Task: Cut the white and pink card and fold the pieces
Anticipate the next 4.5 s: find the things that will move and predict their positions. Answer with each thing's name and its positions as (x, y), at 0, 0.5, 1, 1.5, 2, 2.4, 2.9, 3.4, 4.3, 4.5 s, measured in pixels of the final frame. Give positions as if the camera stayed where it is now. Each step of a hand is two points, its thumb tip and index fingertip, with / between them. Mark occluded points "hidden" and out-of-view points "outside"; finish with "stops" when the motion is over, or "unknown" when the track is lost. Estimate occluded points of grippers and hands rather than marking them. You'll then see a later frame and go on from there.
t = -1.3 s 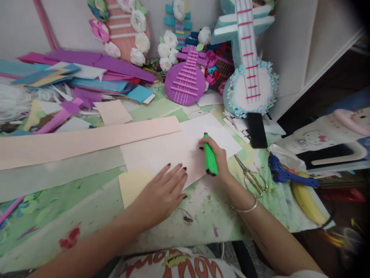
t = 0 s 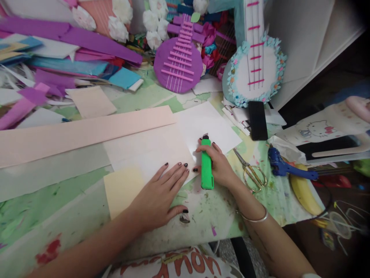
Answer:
green utility knife: (206, 163) (204, 161) (206, 160) (202, 158) (201, 151) (199, 151) (199, 151) (196, 145) stops
left hand: (188, 210)/(190, 173) (188, 209)/(189, 171) (188, 209)/(189, 171) (188, 209)/(189, 171) (183, 195)/(182, 159) (182, 188)/(182, 160) (183, 192)/(183, 160) (183, 189)/(181, 156) (182, 186)/(179, 155) unknown
right hand: (194, 167)/(196, 153) (194, 161)/(196, 151) (195, 160)/(197, 149) (195, 155)/(196, 147) (191, 150)/(196, 142) (190, 151)/(194, 142) (190, 149)/(194, 140) (187, 144)/(193, 136) (185, 141)/(191, 134) (186, 139)/(191, 134)

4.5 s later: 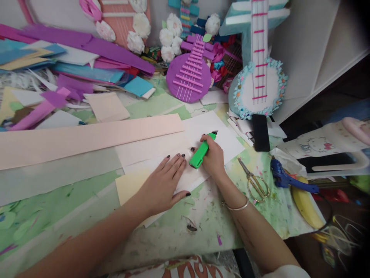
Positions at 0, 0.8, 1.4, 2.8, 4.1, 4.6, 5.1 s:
green utility knife: (202, 151) (211, 165) (213, 164) (219, 164) (209, 179) (232, 154) (239, 158)
long pale pink paper strip: (94, 137) (94, 137) (94, 137) (66, 139) (71, 140) stops
right hand: (195, 147)/(199, 142) (202, 164)/(205, 155) (204, 163)/(206, 154) (207, 162)/(211, 151) (197, 179)/(198, 166) (233, 161)/(241, 136) (240, 149)/(234, 145)

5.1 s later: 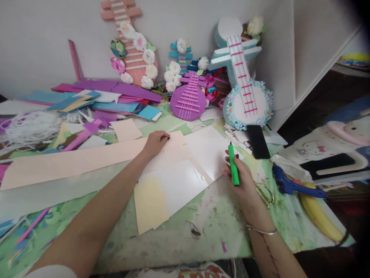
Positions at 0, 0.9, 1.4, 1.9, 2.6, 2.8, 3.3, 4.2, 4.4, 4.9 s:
green utility knife: (234, 164) (224, 165) (224, 164) (219, 163) (213, 154) (211, 153) (209, 151) (205, 149) (204, 149) (207, 151)
long pale pink paper strip: (95, 158) (96, 158) (97, 157) (97, 157) (102, 155) stops
left hand: (167, 138)/(169, 138) (167, 138)/(170, 139) (166, 138)/(169, 139) (169, 137)/(171, 136) (183, 152)/(183, 145) (183, 150)/(183, 145) (182, 146)/(183, 145) (181, 150)/(187, 143) (181, 149)/(189, 144) (181, 149)/(188, 146)
right hand: (233, 156)/(229, 154) (226, 159)/(223, 159) (223, 160)/(226, 163) (219, 167)/(220, 159) (220, 158)/(214, 154) (220, 156)/(212, 152) (217, 153)/(210, 150) (212, 150)/(203, 147) (211, 150)/(202, 147) (214, 152)/(204, 149)

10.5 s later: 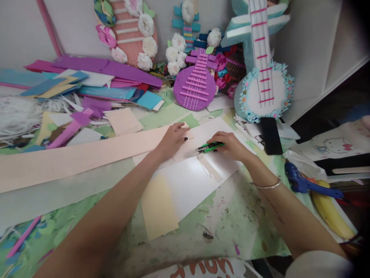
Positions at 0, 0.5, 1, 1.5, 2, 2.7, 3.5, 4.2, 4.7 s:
green utility knife: (210, 147) (211, 148) (220, 145) (221, 137) (222, 137) (225, 140) (215, 147) (211, 149) (210, 150)
left hand: (184, 137)/(190, 130) (177, 137)/(168, 126) (172, 131)/(160, 129) (174, 130)/(155, 121) (175, 129)/(156, 121) (177, 132)/(172, 128) (179, 132)/(177, 132) (175, 133)/(173, 133) (175, 134)/(173, 134)
right hand: (217, 147)/(207, 144) (216, 148)/(207, 145) (227, 148)/(219, 141) (228, 142)/(223, 136) (228, 142)/(223, 136) (234, 144)/(227, 137) (226, 150)/(215, 145) (221, 152)/(210, 148) (219, 151)/(209, 147)

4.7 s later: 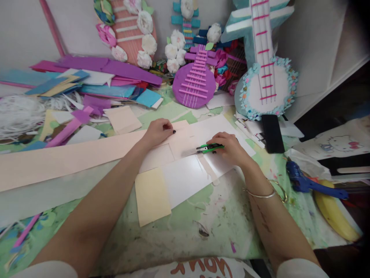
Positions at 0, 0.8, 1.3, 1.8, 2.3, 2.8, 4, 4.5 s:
left hand: (174, 132)/(171, 131) (190, 143)/(198, 135) (191, 143)/(197, 135) (184, 135)/(193, 127) (184, 132)/(186, 137) (187, 141)/(187, 137) (186, 144)/(184, 138) (183, 139)/(182, 135)

